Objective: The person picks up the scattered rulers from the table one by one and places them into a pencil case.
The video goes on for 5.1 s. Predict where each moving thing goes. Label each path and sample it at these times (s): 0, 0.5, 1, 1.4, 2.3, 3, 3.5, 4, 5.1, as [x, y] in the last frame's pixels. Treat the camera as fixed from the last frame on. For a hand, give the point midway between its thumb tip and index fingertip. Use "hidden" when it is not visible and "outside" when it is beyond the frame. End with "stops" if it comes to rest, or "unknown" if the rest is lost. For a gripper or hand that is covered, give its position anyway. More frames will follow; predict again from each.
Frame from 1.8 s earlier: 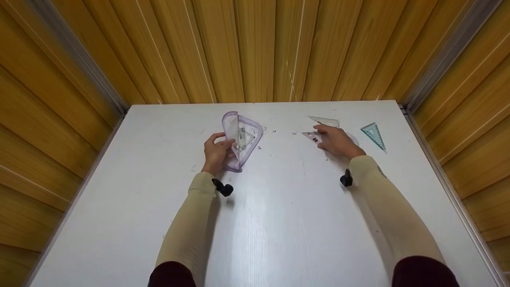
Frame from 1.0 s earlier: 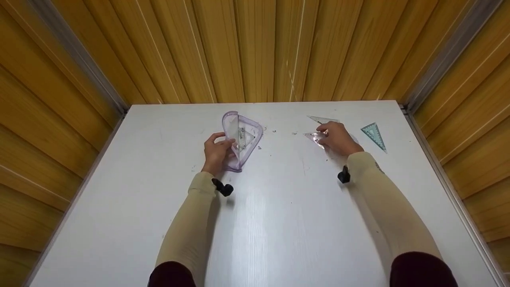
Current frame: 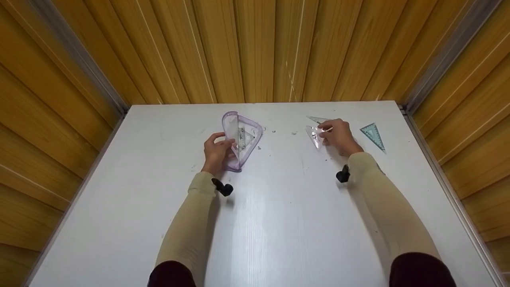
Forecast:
small clear set square with black print: [316, 135] [316, 132] [314, 130] [308, 129] [298, 128] [291, 127] [286, 129] [277, 129] [258, 129]
right hand: [323, 134] [324, 129] [322, 126] [317, 125] [306, 124] [300, 123] [296, 124] [287, 124] [266, 126]

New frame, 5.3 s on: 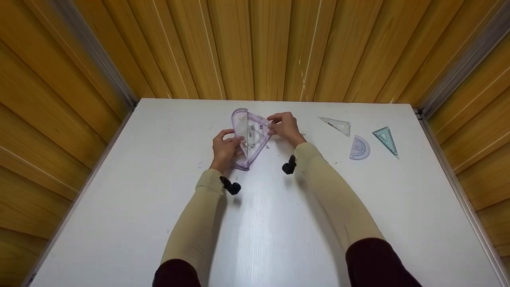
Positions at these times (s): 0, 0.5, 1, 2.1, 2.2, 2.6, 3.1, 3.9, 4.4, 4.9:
small clear set square with black print: [263, 128] [256, 130] [252, 132] [251, 135] stops
right hand: [273, 126] [265, 128] [261, 131] [259, 132] [260, 132] [260, 133] [260, 130] [267, 119] [275, 115] [288, 111]

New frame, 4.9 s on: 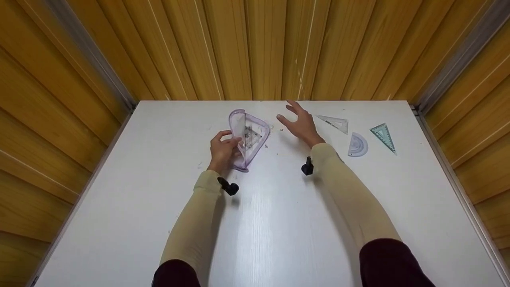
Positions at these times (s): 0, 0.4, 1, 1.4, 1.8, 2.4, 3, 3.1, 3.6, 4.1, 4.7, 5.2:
right hand: [286, 110] [298, 110] [312, 111] unknown

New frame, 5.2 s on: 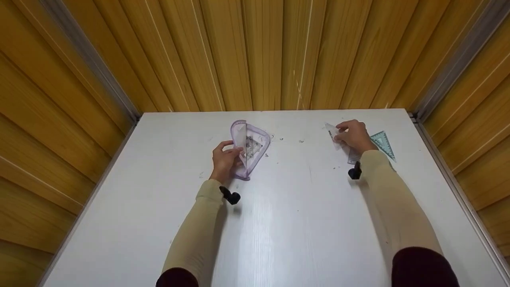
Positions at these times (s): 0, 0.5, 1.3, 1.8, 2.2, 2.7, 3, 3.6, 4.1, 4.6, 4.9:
long clear set square: [333, 132] [332, 130] [328, 127] [325, 126] [322, 126] [318, 126] [311, 126] [299, 129] [288, 131] [278, 134] [273, 135]
right hand: [340, 136] [339, 130] [336, 125] [332, 124] [330, 123] [326, 124] [319, 124] [306, 127] [295, 130] [285, 133] [280, 135]

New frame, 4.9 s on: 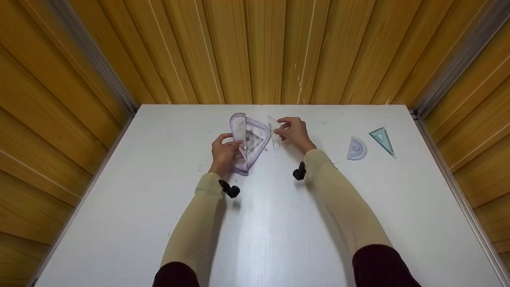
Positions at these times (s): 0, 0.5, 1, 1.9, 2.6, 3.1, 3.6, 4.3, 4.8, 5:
long clear set square: [273, 129] [263, 132] [254, 134] [250, 137] stops
right hand: [280, 129] [270, 132] [262, 135] [256, 137] [257, 137] [259, 136] [261, 137] [263, 136] [275, 129] [282, 128]

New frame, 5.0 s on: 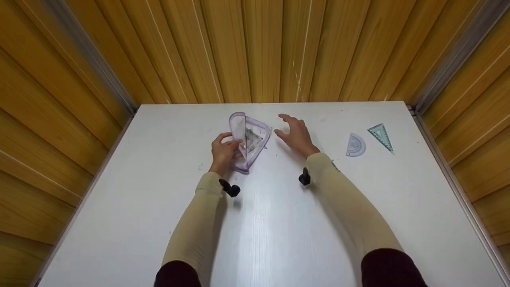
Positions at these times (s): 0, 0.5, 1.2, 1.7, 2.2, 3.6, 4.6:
right hand: [281, 125] [302, 124] [337, 128] [356, 133] [359, 139] [363, 144] [365, 138]

